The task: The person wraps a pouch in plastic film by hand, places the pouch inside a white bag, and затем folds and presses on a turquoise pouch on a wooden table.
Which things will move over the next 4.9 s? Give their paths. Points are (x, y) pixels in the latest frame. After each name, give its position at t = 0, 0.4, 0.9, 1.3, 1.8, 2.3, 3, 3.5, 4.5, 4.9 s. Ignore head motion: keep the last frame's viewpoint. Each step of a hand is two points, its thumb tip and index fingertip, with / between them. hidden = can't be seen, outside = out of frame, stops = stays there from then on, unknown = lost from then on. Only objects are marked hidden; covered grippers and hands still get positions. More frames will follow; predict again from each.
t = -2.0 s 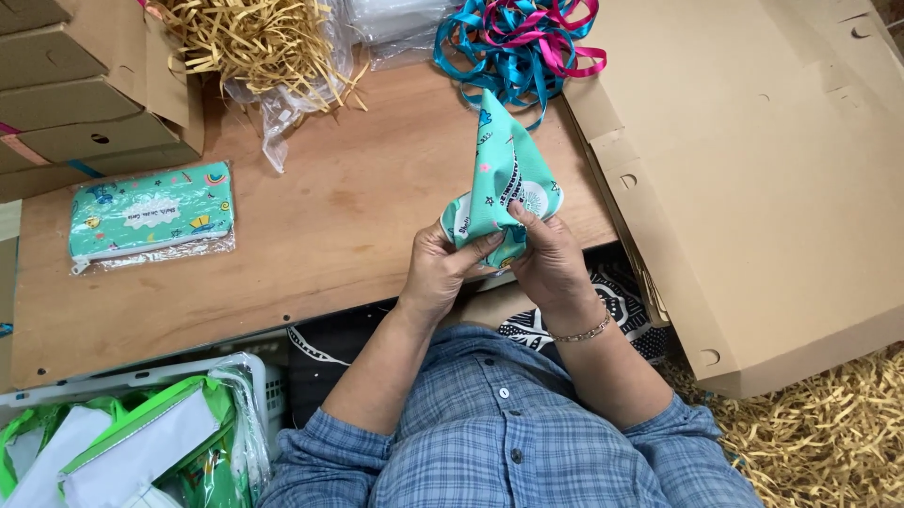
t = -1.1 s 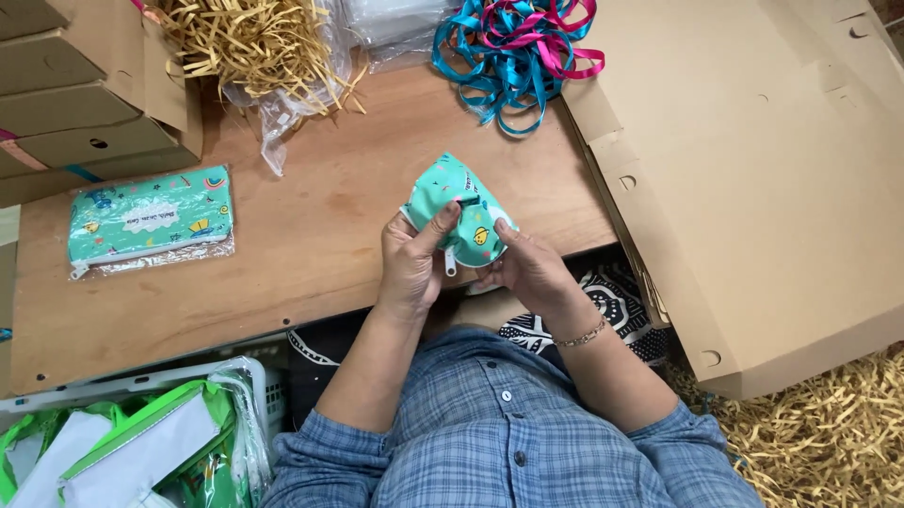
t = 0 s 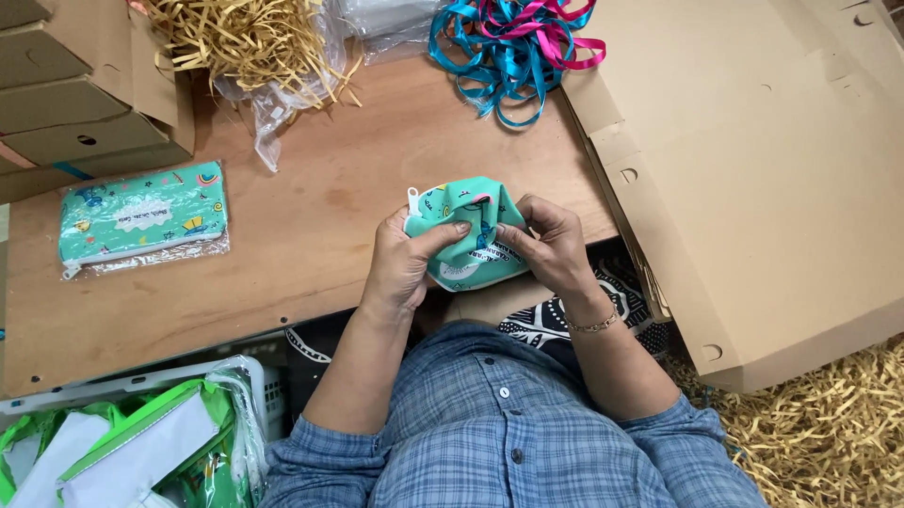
turquoise printed zipper pouch: (469, 233) (483, 238) (483, 271) (476, 270) (472, 264) (474, 276) (466, 274) (481, 278) (479, 265) (481, 263)
left hand: (477, 227)/(462, 205) (478, 252)/(471, 212) (491, 296)/(496, 247) (460, 196)/(451, 189) (479, 244)/(465, 241) (484, 282)/(481, 257) (484, 268)/(468, 231) (492, 269)/(481, 231) (476, 266)/(472, 235) (494, 275)/(492, 252)
right hand: (499, 229)/(510, 231) (511, 225)/(528, 230) (501, 286)/(457, 220) (495, 301)/(487, 281) (482, 277)/(488, 263) (502, 314)/(503, 287) (478, 295)/(479, 273) (510, 295)/(511, 275) (485, 235)/(487, 233) (493, 242)/(492, 234)

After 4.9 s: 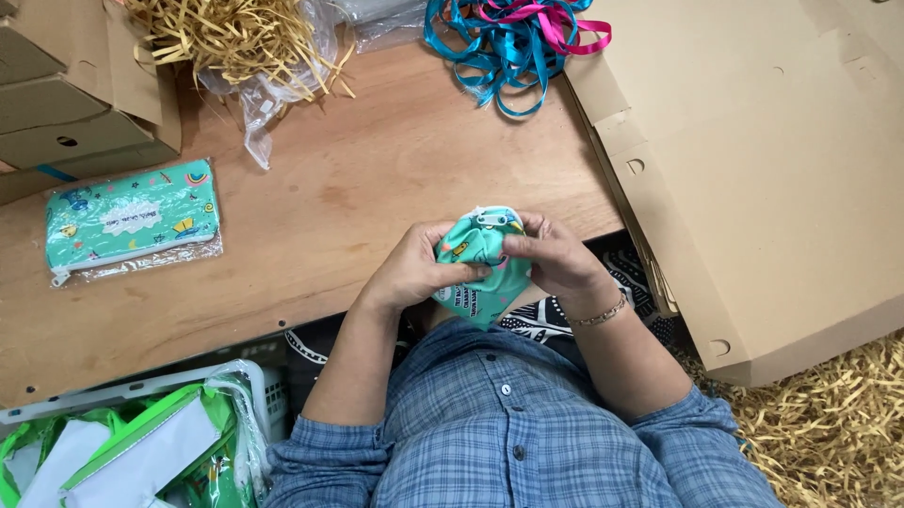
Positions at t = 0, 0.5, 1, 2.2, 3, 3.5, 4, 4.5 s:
turquoise printed zipper pouch: (482, 264) (478, 266) (480, 270) (493, 268) (501, 263) (493, 258) (468, 253) (490, 184)
left hand: (496, 276)/(493, 253) (489, 262)/(484, 244) (481, 260)/(468, 259) (501, 244)/(493, 240) (499, 236)/(502, 229) (491, 241)/(499, 235) (514, 268)/(491, 234) (415, 197)/(346, 170)
right hand: (494, 242)/(493, 233) (493, 277)/(488, 251) (480, 272)/(481, 251) (500, 229)/(494, 240) (496, 220)/(502, 226) (494, 199)/(485, 189) (495, 227)/(504, 252) (571, 179)/(566, 185)

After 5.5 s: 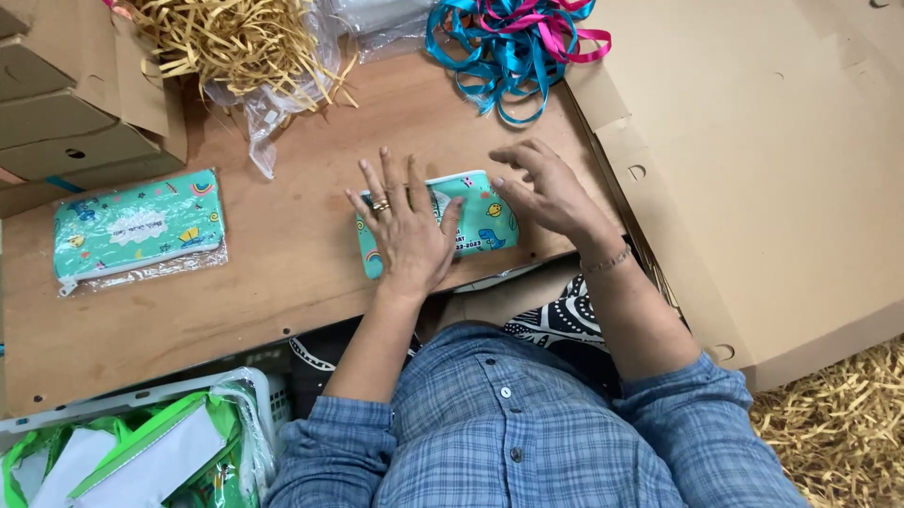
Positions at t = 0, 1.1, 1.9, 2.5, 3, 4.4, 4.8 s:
turquoise printed zipper pouch: (436, 223) (442, 234) (428, 227) (393, 208) (369, 211) (376, 207) (402, 165)
left hand: (463, 199)/(412, 157) (459, 213)/(426, 177) (428, 213)/(401, 177) (418, 197)/(370, 158) (431, 206)/(389, 182) (418, 234)/(411, 219) (328, 186)/(347, 172)
right hand: (493, 186)/(492, 154) (471, 203)/(497, 200) (441, 243)/(450, 186) (457, 224)/(460, 216) (446, 253)/(453, 255) (434, 166)/(398, 132) (454, 168)/(442, 162)

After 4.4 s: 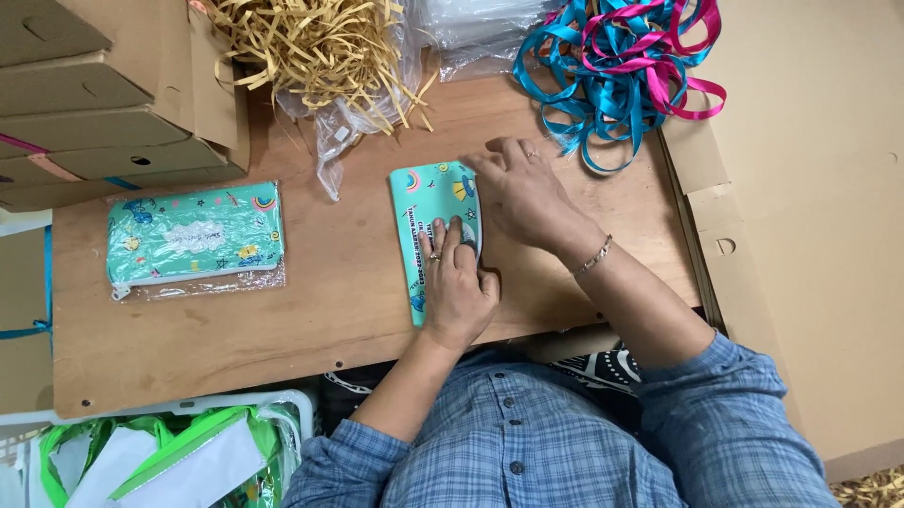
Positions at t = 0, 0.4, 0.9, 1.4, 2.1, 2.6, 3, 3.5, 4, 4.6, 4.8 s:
turquoise printed zipper pouch: (436, 240) (482, 217) (469, 217) (466, 219) (473, 222) (470, 225) (473, 221) (478, 218) stops
left hand: (478, 276)/(472, 259) (401, 230)/(423, 218) (439, 211)/(433, 177) (484, 226)/(448, 182) (478, 232)/(441, 185) (486, 244)/(452, 199) (503, 257)/(466, 210) (490, 252)/(445, 209) (492, 257)/(455, 212) (404, 202)/(391, 191) (362, 197)/(359, 198)
right hand: (501, 202)/(468, 161) (534, 223)/(525, 219) (481, 283)/(478, 254) (477, 282)/(482, 229) (452, 216)/(470, 168) (495, 311)/(507, 258) (496, 313)/(508, 257) (492, 313)/(509, 256) (488, 317)/(507, 261) (497, 305)/(506, 267) (498, 305)/(505, 270)

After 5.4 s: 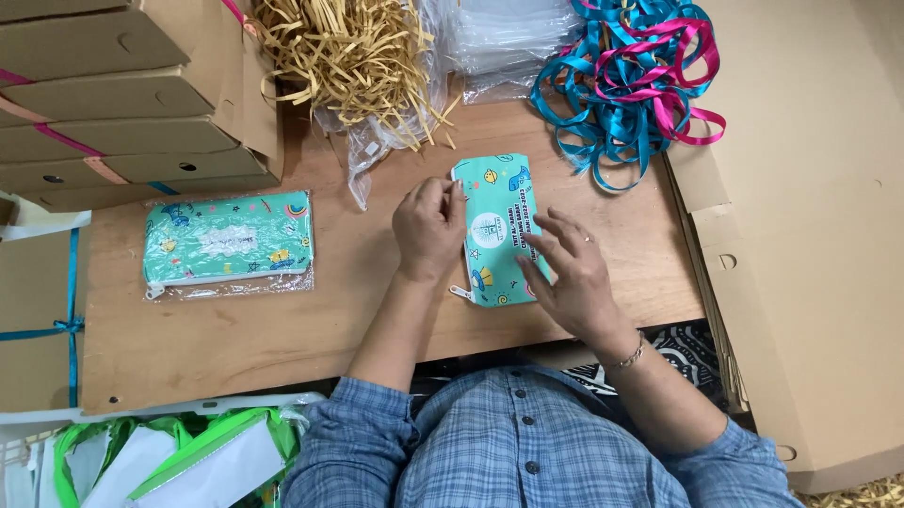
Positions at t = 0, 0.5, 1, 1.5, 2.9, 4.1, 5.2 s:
clear plastic sleeve: hidden hidden hidden (484, 10) (491, 232) (485, 308) (491, 264)
left hand: (457, 184)/(453, 194) (526, 213)/(500, 170) (528, 214)/(504, 172) (525, 212)/(500, 171) (482, 240)/(494, 230) (453, 240)/(458, 247) (414, 219)/(419, 236)
right hand: (515, 258)/(522, 238) (508, 22)/(508, 0) (497, 15)/(497, 5) outside (540, 238)/(530, 239) (530, 263)/(525, 269) (557, 244)/(574, 275)

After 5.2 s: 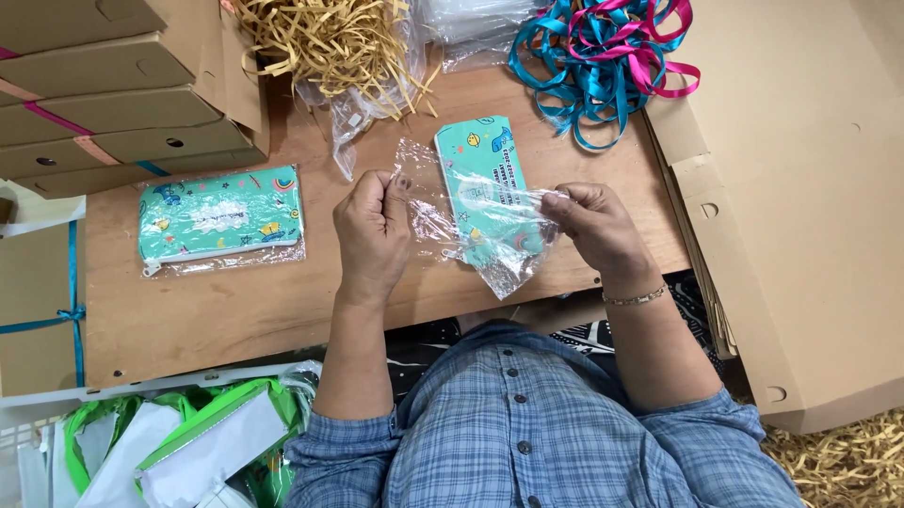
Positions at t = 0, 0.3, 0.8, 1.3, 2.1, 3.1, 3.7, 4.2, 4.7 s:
turquoise printed zipper pouch: (487, 190) (487, 190) (487, 190) (487, 190) (485, 183) (479, 232) (473, 196) (542, 209) (489, 255)
clear plastic sleeve: (473, 219) (479, 231) (416, 210) (393, 201) (373, 175) (375, 186) (350, 157) (374, 161) (392, 160)
left hand: (395, 176)/(401, 194) (404, 180)/(410, 195) (327, 169)/(331, 182) (497, 290)/(470, 216) (443, 203)/(440, 203) (421, 216)/(442, 210) (367, 204)/(373, 203) (374, 202)/(380, 139) (430, 218)/(422, 157)
right hand: (537, 197)/(555, 226) (545, 222)/(506, 164) (541, 206)/(545, 207) (489, 204)/(495, 210) (495, 211)/(518, 181) (538, 262)/(532, 219) (528, 213)/(507, 191) (579, 236)/(580, 199) (515, 264)/(498, 212)

